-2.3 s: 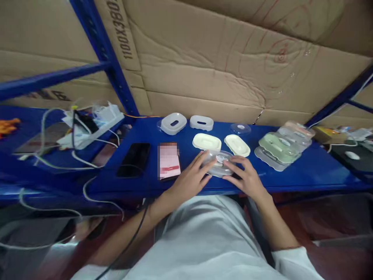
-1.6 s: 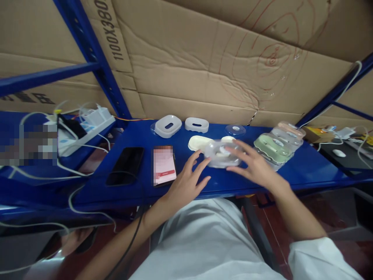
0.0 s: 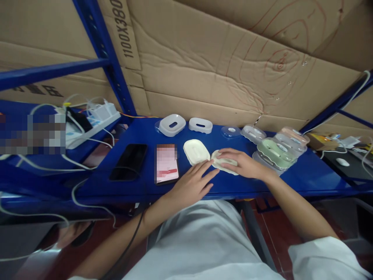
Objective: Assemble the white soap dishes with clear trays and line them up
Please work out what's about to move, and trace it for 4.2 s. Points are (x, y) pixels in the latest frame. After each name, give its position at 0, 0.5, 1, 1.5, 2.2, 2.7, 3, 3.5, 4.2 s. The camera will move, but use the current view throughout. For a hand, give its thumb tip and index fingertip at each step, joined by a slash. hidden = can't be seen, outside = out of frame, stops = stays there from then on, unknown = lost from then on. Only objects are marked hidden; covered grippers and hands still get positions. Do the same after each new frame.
cream soap dish base: (196, 152) (196, 148) (202, 150) (202, 154) (201, 161) (202, 161) (203, 159) hidden hidden
cream soap dish base: (226, 162) (237, 168) stops
white slotted soap dish insert: (200, 125) (200, 125) (200, 126) (199, 146) (201, 158) (205, 158) (204, 158) (202, 159) (202, 152)
clear plastic lid: (231, 131) (231, 131) (231, 131) (231, 131) (226, 134) (220, 141) (217, 136) (202, 155) (202, 148)
left hand: (212, 183)/(219, 172) (214, 190)/(220, 180) (212, 186)/(215, 177) (202, 171)/(206, 164) (202, 172)/(208, 164) (200, 172)/(205, 164) (197, 169)/(202, 166) (195, 168)/(204, 158) (196, 168)/(206, 157)
right hand: (222, 164)/(215, 159) (203, 152)/(198, 147) (205, 134)/(203, 128) (200, 157)/(199, 148) (222, 141)/(221, 130) (221, 151)/(218, 137) (220, 142)/(218, 135) (212, 165)/(205, 151) (211, 159)/(204, 142)

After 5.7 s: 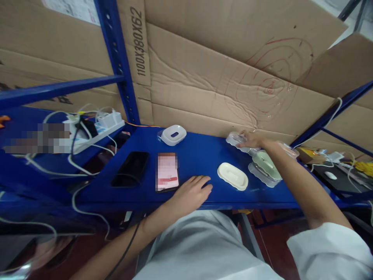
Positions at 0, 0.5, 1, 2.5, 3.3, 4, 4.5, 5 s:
cream soap dish base: (233, 176) (233, 176) (206, 173) hidden (206, 174) hidden hidden hidden
white slotted soap dish insert: (236, 140) (236, 148) stops
white slotted soap dish insert: (174, 135) (174, 135) (174, 135) (205, 168) (208, 171) (211, 172) (212, 170) (231, 144)
clear plastic lid: (236, 138) (236, 144) stops
clear plastic lid: (161, 136) (161, 136) (161, 136) (161, 136) (185, 139) (213, 167) (215, 166) (233, 141)
left hand: (207, 190)/(211, 188) (208, 191)/(210, 189) (209, 190)/(215, 182) (200, 180)/(204, 173) (202, 181)/(205, 177) (203, 181)/(209, 168) (203, 182)/(208, 168) (207, 185)/(214, 175)
right hand: (237, 146)/(240, 134) (232, 153)/(233, 141) (202, 143)/(194, 136) (213, 182)/(202, 176) (190, 148)/(190, 140) (221, 180)/(214, 168) (218, 182)/(214, 166) (232, 148)/(236, 141)

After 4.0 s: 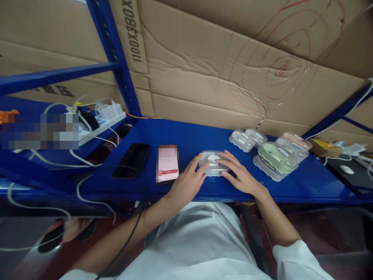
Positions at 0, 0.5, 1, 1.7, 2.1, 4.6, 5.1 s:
white slotted soap dish insert: (213, 164) (215, 162) (236, 135) (263, 139) (263, 139) (242, 128) (197, 135)
clear plastic lid: (213, 160) (217, 159) (236, 132) (263, 137) (263, 137) (242, 125) (196, 132)
left hand: (204, 173)/(210, 160) (204, 174)/(210, 160) (208, 177)/(216, 168) (209, 179)/(215, 170) (210, 180)/(214, 171) (210, 181)/(214, 175) (210, 181)/(213, 175)
right hand: (223, 173)/(215, 160) (220, 175)/(216, 159) (236, 140)/(241, 132) (251, 137)/(256, 126) (252, 136)/(258, 128) (239, 137)/(242, 123) (207, 146)/(201, 128)

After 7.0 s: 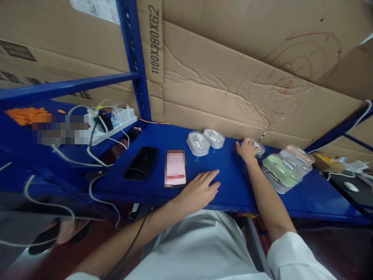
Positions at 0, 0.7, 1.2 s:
white soap dish with clear lid: (255, 148) (226, 141) (224, 143)
white slotted soap dish insert: (214, 138) (214, 138) (205, 137)
clear plastic lid: (214, 136) (214, 136) (205, 134)
right hand: (237, 141)/(244, 139) (218, 141)/(222, 135) (200, 151)/(204, 140)

